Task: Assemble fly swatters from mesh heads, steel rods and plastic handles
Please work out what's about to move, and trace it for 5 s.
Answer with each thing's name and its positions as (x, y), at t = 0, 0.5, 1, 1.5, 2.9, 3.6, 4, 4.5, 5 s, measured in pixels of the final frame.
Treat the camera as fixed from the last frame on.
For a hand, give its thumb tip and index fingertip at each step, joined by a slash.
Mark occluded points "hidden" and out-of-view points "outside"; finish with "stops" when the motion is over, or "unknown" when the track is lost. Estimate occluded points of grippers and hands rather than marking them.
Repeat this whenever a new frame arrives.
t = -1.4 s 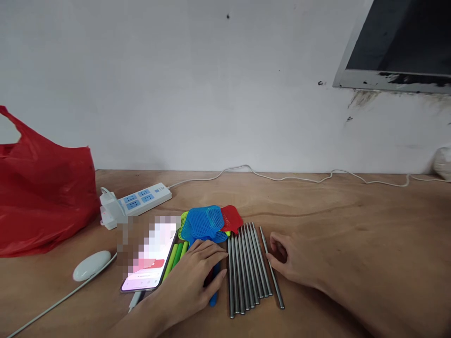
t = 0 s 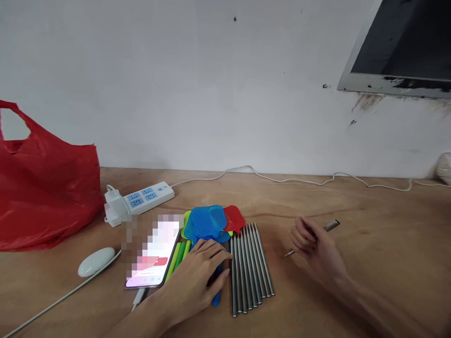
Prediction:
steel rod: (312, 238) (311, 231) (299, 236) (267, 247) stops
steel rod: (233, 276) (233, 276) (233, 276) (233, 276) (233, 299) (228, 312) (224, 318) (246, 314) (247, 277)
blue plastic handle: (218, 277) (218, 277) (218, 277) (218, 277) (216, 291) (215, 305) (215, 306) (215, 308) (216, 310)
left hand: (225, 270)/(235, 267) (225, 270)/(236, 265) (225, 270)/(235, 267) (226, 270)/(238, 266) (222, 286)/(234, 271) (214, 318)/(232, 312) (213, 327)/(229, 322) (228, 308)/(232, 310) (223, 278)/(232, 284)
right hand: (301, 213)/(312, 241) (288, 212)/(305, 238) (291, 220)/(284, 238) (275, 250)/(265, 253) (270, 247)/(264, 252) (270, 247)/(265, 252) (268, 248)/(264, 254) (268, 247)/(265, 254) (272, 243)/(266, 252)

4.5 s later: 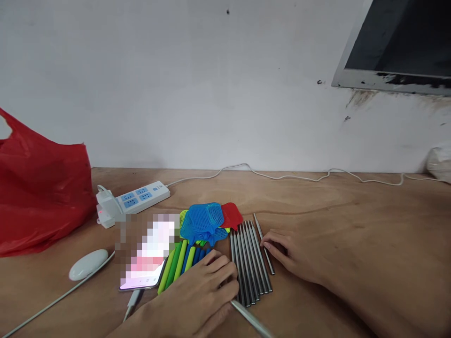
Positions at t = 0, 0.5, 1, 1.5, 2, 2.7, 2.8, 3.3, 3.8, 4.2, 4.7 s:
steel rod: (243, 312) (244, 275) (243, 257) (302, 210) (286, 219) (286, 227) (284, 232) (268, 235) (267, 235) (266, 234) (258, 242)
blue plastic handle: (212, 307) (212, 309) (212, 309) (214, 302) (220, 294) (222, 271) (222, 271) (214, 263) stops
left hand: (226, 307)/(229, 308) (220, 276)/(229, 282) (224, 259)/(232, 248) (225, 274)/(213, 285) (229, 277)/(217, 289) (234, 267)/(229, 274) (233, 266)/(230, 272) (228, 259)/(230, 262) stops
right hand: (266, 244)/(262, 251) (269, 240)/(263, 249) (261, 253)/(261, 266) (282, 219)/(278, 225) (273, 228)/(270, 243) (288, 214)/(281, 223) (285, 217)/(281, 220) (286, 218)/(276, 226) (284, 221)/(276, 228) (285, 221)/(279, 224) (275, 234)/(271, 233)

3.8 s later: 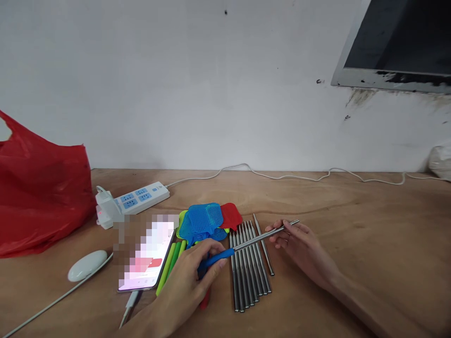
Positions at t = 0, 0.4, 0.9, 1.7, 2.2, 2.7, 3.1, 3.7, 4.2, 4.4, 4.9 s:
steel rod: (266, 236) (265, 234) (257, 242) (255, 253) (298, 244) (296, 248) (296, 246) (287, 244) (275, 254) (270, 258) (270, 262)
blue plastic handle: (211, 262) (210, 262) (211, 265) (215, 273) (328, 294) (332, 298) (334, 298) (324, 291) (318, 289) (324, 290) hidden
blue mesh swatter head: (206, 219) (206, 219) (206, 219) (206, 219) (209, 225) (221, 260) (223, 260) (218, 247) (211, 236) (214, 240) (215, 241)
left hand: (225, 258)/(227, 259) (225, 258)/(226, 260) (225, 262)/(228, 262) (229, 269)/(229, 275) (217, 249)/(214, 226) (227, 287)/(221, 229) (221, 289)/(226, 232) (229, 271)/(212, 221) (202, 229)/(200, 215) (204, 230)/(199, 220) (209, 233)/(201, 222)
right hand: (283, 221)/(275, 228) (284, 221)/(278, 224) (274, 235)/(270, 233) (265, 246)/(259, 247) (283, 214)/(284, 232) (278, 219)/(281, 236) (279, 219)/(280, 235) (274, 228)/(261, 232) (267, 244)/(257, 251) (263, 256)/(253, 258) (262, 260)/(249, 260)

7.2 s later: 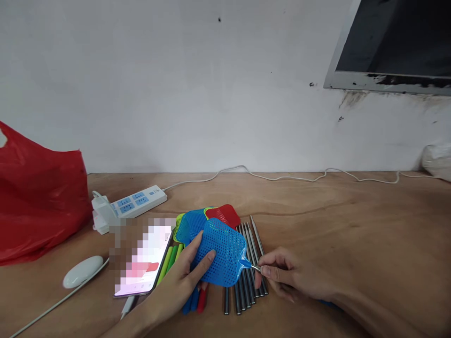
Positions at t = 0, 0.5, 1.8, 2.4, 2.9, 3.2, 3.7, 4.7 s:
steel rod: (273, 275) (274, 277) (243, 265) (242, 268) (245, 258) (252, 251) (254, 249) (248, 253)
blue plastic handle: (321, 299) (317, 300) (210, 306) (203, 304) (199, 314) (213, 291) (211, 288) (217, 282)
blue mesh swatter head: (219, 252) (223, 243) (287, 223) (291, 223) (294, 215) (296, 209) (299, 213) (283, 216)
left hand: (214, 251)/(206, 228) (208, 239)/(205, 221) (236, 278)/(233, 285) (234, 292)/(226, 305) (234, 282)/(226, 299) (232, 283)/(230, 287) (229, 281)/(226, 289) (231, 280)/(228, 285)
right hand: (258, 267)/(258, 292) (257, 256)/(261, 282) (264, 242)/(260, 244) (267, 243)/(267, 245) (275, 230)/(276, 233) (281, 220)/(280, 226) (286, 219)/(277, 226) (263, 238)/(253, 244)

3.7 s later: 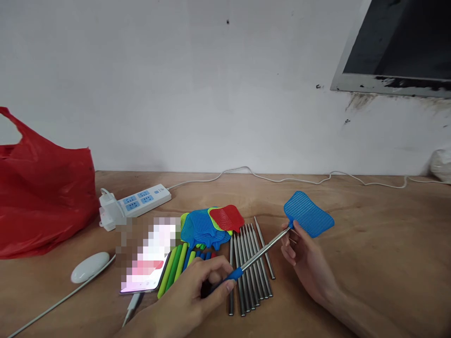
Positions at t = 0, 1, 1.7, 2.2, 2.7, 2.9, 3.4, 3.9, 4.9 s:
steel rod: (264, 250) (262, 256) (296, 243) (286, 237) (292, 231) stops
blue plastic handle: (217, 288) (223, 282) (312, 281) (305, 277) hidden hidden hidden hidden (325, 263)
blue mesh swatter head: (307, 215) (291, 218) (265, 200) (265, 202) (271, 205) (266, 208) stops
blue plastic handle: (208, 255) (208, 255) (208, 255) (208, 255) (208, 255) (208, 255) (208, 255) (208, 255) (204, 285)
left hand: (234, 282)/(231, 290) (236, 280)/(233, 286) (230, 287)/(231, 293) (229, 291)/(235, 293) (228, 285)/(233, 289) (223, 268)/(227, 273) (213, 253)/(212, 261) (205, 247)/(199, 259) (208, 261)/(204, 266)
right hand: (292, 221)/(282, 228) (269, 239)/(258, 245) (275, 225)/(274, 224) (277, 233)/(271, 220) (289, 234)/(287, 230) (290, 233)/(288, 230) (276, 238)/(272, 240) (270, 244)/(267, 246) (270, 252)/(266, 246)

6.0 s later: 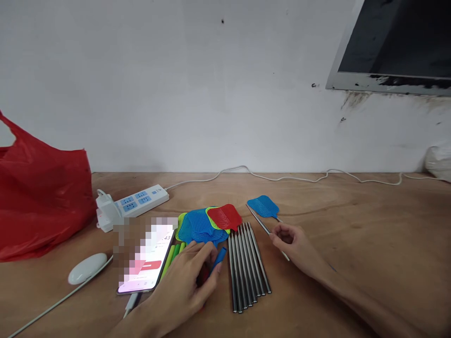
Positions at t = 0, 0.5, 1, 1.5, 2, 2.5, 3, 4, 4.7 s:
steel rod: (268, 233) (277, 229) (275, 235) (273, 241) (273, 243) (273, 242) (272, 224) (265, 234) (266, 237)
blue plastic handle: (212, 267) (211, 267) (203, 269) (201, 277) stops
red plastic handle: (204, 277) (204, 277) (204, 277) (202, 282) (206, 281) (215, 272) (214, 266) (214, 263) (216, 269)
left hand: (219, 264)/(214, 273) (221, 263)/(221, 268) (213, 255)/(208, 261) (205, 262)/(200, 267) (212, 268)/(201, 276) (218, 272)/(209, 283) (221, 264)/(217, 269) (220, 262)/(218, 264) (223, 269)/(222, 270)
right hand: (268, 236)/(275, 243) (276, 220)/(272, 233) (275, 220)/(276, 228) (271, 224)/(274, 235) (270, 225)/(274, 236) (277, 218)/(272, 234) (279, 216)/(277, 222) (278, 221)/(272, 228) (278, 226)/(271, 233)

